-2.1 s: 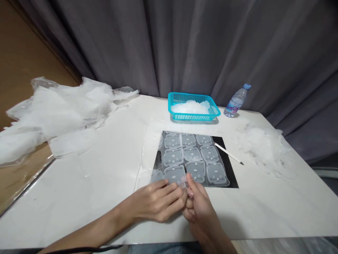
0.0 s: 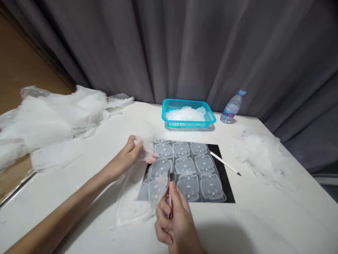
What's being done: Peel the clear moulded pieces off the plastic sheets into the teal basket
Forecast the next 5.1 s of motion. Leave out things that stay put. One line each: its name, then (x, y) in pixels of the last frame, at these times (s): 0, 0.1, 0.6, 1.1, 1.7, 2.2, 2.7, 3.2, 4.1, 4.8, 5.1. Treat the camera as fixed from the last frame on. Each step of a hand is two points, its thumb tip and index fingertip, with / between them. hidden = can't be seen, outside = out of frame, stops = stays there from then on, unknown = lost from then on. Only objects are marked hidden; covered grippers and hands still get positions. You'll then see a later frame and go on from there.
pink thread snips: (169, 190) (169, 189) (172, 191) (175, 193) (179, 203) (181, 199) (176, 195) (169, 187) (168, 180) (169, 175) (168, 178)
clear plastic sheet of moulded pieces: (177, 171) (177, 171) (176, 173) (176, 176) (174, 175) (172, 177) (169, 176) (166, 175) (168, 169) (169, 165) (167, 166)
left hand: (147, 142)/(145, 145) (145, 146)/(144, 151) (167, 171)/(161, 157) (167, 175)/(164, 164) (168, 172)/(165, 173) (162, 164)/(164, 174) unknown
right hand: (175, 180)/(167, 203) (174, 178)/(166, 203) (176, 178)/(170, 199) (177, 180)/(174, 201) (177, 187)/(178, 210) (177, 184)/(180, 208) (173, 182)/(168, 195) (166, 173)/(165, 188) (168, 163)/(166, 179) (170, 159)/(164, 179) (169, 160)/(164, 181)

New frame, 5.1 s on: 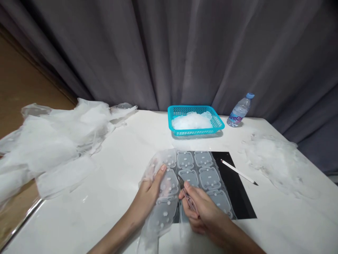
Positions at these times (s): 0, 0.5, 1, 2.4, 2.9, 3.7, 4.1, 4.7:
pink thread snips: (186, 195) (186, 199) (184, 191) (179, 188) (180, 186) (182, 189) (184, 171) (184, 193)
clear plastic sheet of moulded pieces: (183, 181) (183, 182) (184, 182) hidden (182, 185) (180, 186) (180, 188) (181, 184)
left hand: (166, 165)/(169, 165) (167, 164)/(171, 163) (168, 166)/(168, 184) unknown
right hand: (186, 176)/(180, 197) (186, 181)/(180, 201) (180, 169)/(181, 191) (174, 170)/(178, 194) (177, 170)/(181, 192) (176, 173)/(183, 196) (179, 163)/(179, 176) (177, 175)/(175, 195)

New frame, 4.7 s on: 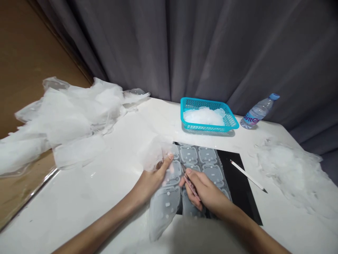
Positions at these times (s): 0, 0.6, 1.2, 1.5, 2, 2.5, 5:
pink thread snips: (190, 186) (190, 188) (188, 175) (184, 175) (183, 172) hidden (184, 170)
right hand: (185, 166)/(179, 185) (185, 165)/(179, 184) (185, 158)/(184, 181) (183, 157)/(185, 181) (182, 154)/(181, 172) unknown

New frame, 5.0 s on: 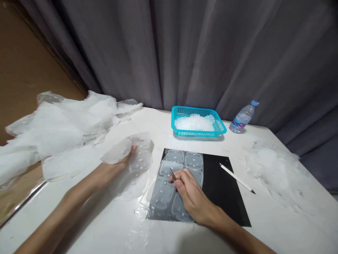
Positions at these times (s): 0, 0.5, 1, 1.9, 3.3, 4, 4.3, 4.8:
pink thread snips: (174, 176) (165, 175) (148, 169) (141, 184) (219, 143) (221, 146) (223, 145) (225, 147)
clear plastic sheet of moulded pieces: (175, 186) (175, 189) (175, 190) (172, 193) (184, 183) (187, 187) (190, 187) (190, 187)
right hand: (177, 181)/(173, 185) (173, 175)/(172, 186) (149, 172)/(151, 175) (143, 182)/(158, 181) (216, 144)/(218, 146) (214, 144)/(216, 146) (216, 143)/(219, 142) (233, 178)/(241, 179)

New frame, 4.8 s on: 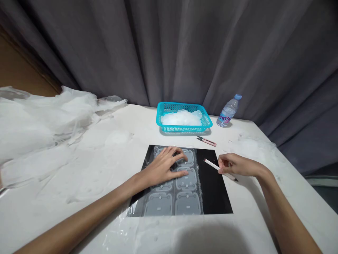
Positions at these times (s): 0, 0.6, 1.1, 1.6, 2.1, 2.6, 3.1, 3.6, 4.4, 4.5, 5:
white pen-shaped tool: (220, 169) (211, 157) (206, 173) (204, 171) (205, 173) (205, 174) (202, 176) (221, 154) (203, 171) (205, 170) (198, 172)
clear moulded square piece: (185, 157) (185, 157) (185, 157) (185, 157) (185, 157) (185, 157) (185, 157) (188, 147) (181, 155) (182, 155) (182, 160)
left hand: (189, 173)/(187, 162) (188, 176)/(187, 160) (189, 177)/(187, 160) (189, 177)/(187, 160) (190, 177)/(187, 160) (189, 177)/(186, 159) (189, 177)/(184, 145) (185, 159)/(178, 146) (189, 159)/(184, 155) (189, 159)/(184, 156) (190, 162)/(185, 160)
right hand: (217, 171)/(225, 171) (196, 162)/(199, 163) (192, 170)/(191, 170) (191, 169)/(189, 171) (194, 170)/(190, 172) (193, 172)/(189, 172) (190, 169)/(183, 165) (201, 146)/(197, 148) (190, 162)/(189, 165) (191, 162)/(189, 166) (194, 161)/(194, 165)

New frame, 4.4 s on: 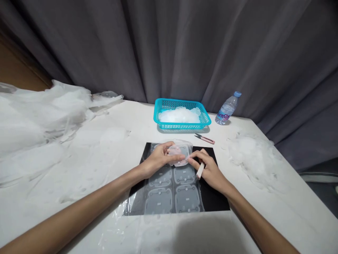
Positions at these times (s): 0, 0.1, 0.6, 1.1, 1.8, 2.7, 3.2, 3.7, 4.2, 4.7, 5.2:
white pen-shaped tool: (201, 169) (203, 168) (196, 170) (208, 166) (208, 165) (196, 148) (200, 152) (203, 153) (206, 175) (208, 174) (204, 171)
clear moulded square piece: (179, 153) (180, 154) (180, 158) (181, 160) (182, 164) (183, 162) (181, 160) (182, 161) (179, 161) (181, 164) (181, 160)
left hand: (186, 157)/(182, 153) (187, 158)/(182, 154) (188, 160)/(183, 158) (187, 164)/(185, 158) (188, 160)/(184, 158) (184, 160)/(182, 162) (185, 158)/(184, 158) (183, 165)/(189, 162) (182, 164)/(187, 162) (183, 166)/(185, 164) (183, 162)/(178, 155)
right hand: (188, 160)/(187, 163) (189, 160)/(187, 164) (192, 159)/(192, 163) (195, 161)/(190, 158) (195, 161)/(190, 156) (188, 144)/(190, 149) (189, 156)/(188, 154) (198, 147)/(196, 138) (190, 168)/(188, 160) (193, 164)/(192, 164) (192, 163)/(193, 163)

